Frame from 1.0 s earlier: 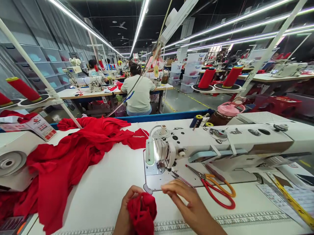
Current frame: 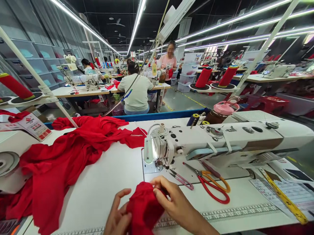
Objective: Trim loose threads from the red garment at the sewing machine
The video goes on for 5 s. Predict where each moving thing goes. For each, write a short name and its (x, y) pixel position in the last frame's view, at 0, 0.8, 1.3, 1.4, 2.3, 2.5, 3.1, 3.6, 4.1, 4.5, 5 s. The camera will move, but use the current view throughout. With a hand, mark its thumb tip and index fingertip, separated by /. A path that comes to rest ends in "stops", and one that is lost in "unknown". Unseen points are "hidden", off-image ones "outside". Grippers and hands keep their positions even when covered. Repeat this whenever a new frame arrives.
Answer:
red garment piece: (144, 209) (148, 207) (149, 203) (149, 202) (145, 203) (144, 204) (145, 203) (145, 203) (145, 203) (144, 204) (147, 208)
awl with reddish-brown handle: (210, 170) (210, 170) (210, 170) (210, 170) (155, 190) (154, 189) (155, 188) (155, 188) (155, 189) (159, 197) (184, 189)
left hand: (132, 202)/(126, 187) (152, 181)/(150, 189) (151, 179)/(149, 187) (150, 179)/(149, 187) (151, 180)/(150, 188) (151, 179)/(150, 187) (151, 179)/(149, 187) (150, 178)/(149, 187) (151, 179)/(149, 188) (151, 179)/(149, 188) (151, 184)/(147, 191)
right hand: (154, 191)/(152, 195) (155, 180)/(155, 180) (161, 174)/(159, 173) (176, 168)/(172, 166) (163, 203)/(155, 188) (160, 202)/(152, 187) (162, 202)/(154, 188) (162, 201)/(155, 187) (162, 203)/(155, 189) (162, 202)/(155, 189) (177, 195)/(171, 183)

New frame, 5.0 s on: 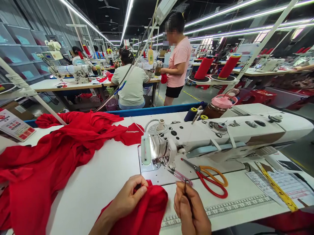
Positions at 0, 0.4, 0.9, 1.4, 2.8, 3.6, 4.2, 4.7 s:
red garment piece: (145, 212) (141, 218) (143, 216) (149, 214) (150, 205) stops
awl with reddish-brown handle: (185, 191) hidden hidden hidden (174, 210) (173, 201) (175, 198) (164, 207)
left hand: (148, 186)/(144, 193) (150, 190)/(147, 196) (150, 188)/(148, 196) (151, 190)/(146, 197) (148, 206)/(153, 208) (148, 205)/(152, 209) (148, 206)/(154, 208) (146, 206)/(153, 206)
right hand: (177, 196)/(170, 184) (150, 194)/(152, 196) (161, 187)/(155, 193) (173, 178)/(169, 183) (164, 199)/(157, 200) (163, 199)/(163, 204) (162, 196)/(166, 199) (163, 208)/(172, 229)

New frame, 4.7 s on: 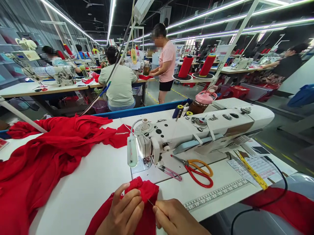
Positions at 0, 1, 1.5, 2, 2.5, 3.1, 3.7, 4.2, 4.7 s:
red garment piece: (142, 206) (143, 206) (142, 204) (145, 209) (143, 214) (140, 214) (137, 216) (137, 214) (130, 220)
pink thread snips: (171, 172) (171, 172) (171, 172) (171, 172) (171, 172) (165, 171) (154, 199) (166, 168) (173, 170)
awl with reddish-brown handle: (154, 206) (154, 207) (152, 205) (163, 187) (153, 185) (179, 160) stops
left hand: (137, 207)/(144, 206) (138, 208)/(146, 208) (141, 209)/(148, 210) (145, 201)/(148, 208) (145, 195)/(144, 191) (138, 183)/(140, 193) (138, 182)/(138, 193) (133, 178)/(134, 188) (133, 174)/(133, 183)
right hand: (154, 206)/(163, 226) (155, 208)/(166, 226) (152, 204)/(161, 222) (154, 191)/(155, 192) (153, 185)/(154, 193) (168, 172)/(166, 171) (156, 203)/(160, 210) (166, 169)/(167, 169) (140, 200)/(135, 207)

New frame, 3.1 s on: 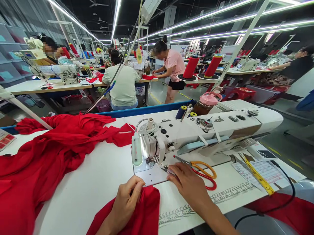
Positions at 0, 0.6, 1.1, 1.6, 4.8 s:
red garment piece: (142, 213) (140, 214) (140, 213) (133, 218) (138, 198)
pink thread snips: (168, 171) (158, 198) (169, 169) (177, 171) hidden
left hand: (141, 182)/(143, 192) (141, 181)/(141, 192) (136, 176)/(137, 186) (137, 173)/(136, 182) (135, 230)/(140, 219)
right hand: (171, 172)/(169, 171) (159, 202)/(163, 210) (168, 169)/(170, 169) (143, 199)/(138, 206) (177, 202)/(163, 200)

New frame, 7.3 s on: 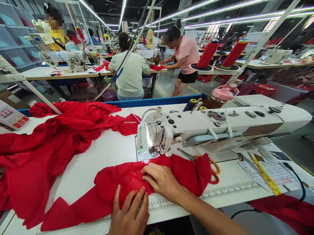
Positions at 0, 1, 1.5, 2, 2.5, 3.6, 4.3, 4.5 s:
left hand: (149, 208)/(149, 195) (139, 193)/(147, 190) (136, 195)/(146, 186) (138, 190)/(145, 181) (139, 190)/(143, 171) (137, 192)/(144, 180) (148, 210)/(146, 193) (147, 210)/(146, 193)
right hand: (146, 174)/(144, 176) (156, 184)/(151, 181) (157, 186)/(154, 177) (158, 184)/(152, 177) (157, 190)/(152, 172) (157, 189)/(153, 172) (157, 178)/(143, 176) (155, 177)/(143, 174)

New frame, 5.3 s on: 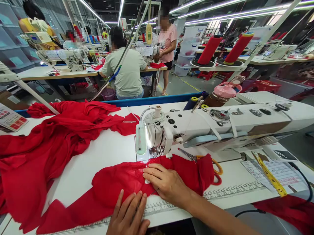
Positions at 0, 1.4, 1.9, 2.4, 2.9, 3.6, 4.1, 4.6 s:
red garment piece: (137, 179) (157, 190) (167, 196) (167, 199) (174, 187) (170, 186) (165, 195) (159, 198)
pink thread snips: hidden hidden hidden hidden hidden (171, 158) (171, 162) (170, 195)
right hand: (154, 179)/(143, 175) (175, 187)/(171, 193) (178, 188)/(171, 179) (172, 182)/(171, 184) (193, 152)/(188, 152) (190, 167)/(180, 163) (174, 162)/(172, 162) (173, 194)/(170, 194)

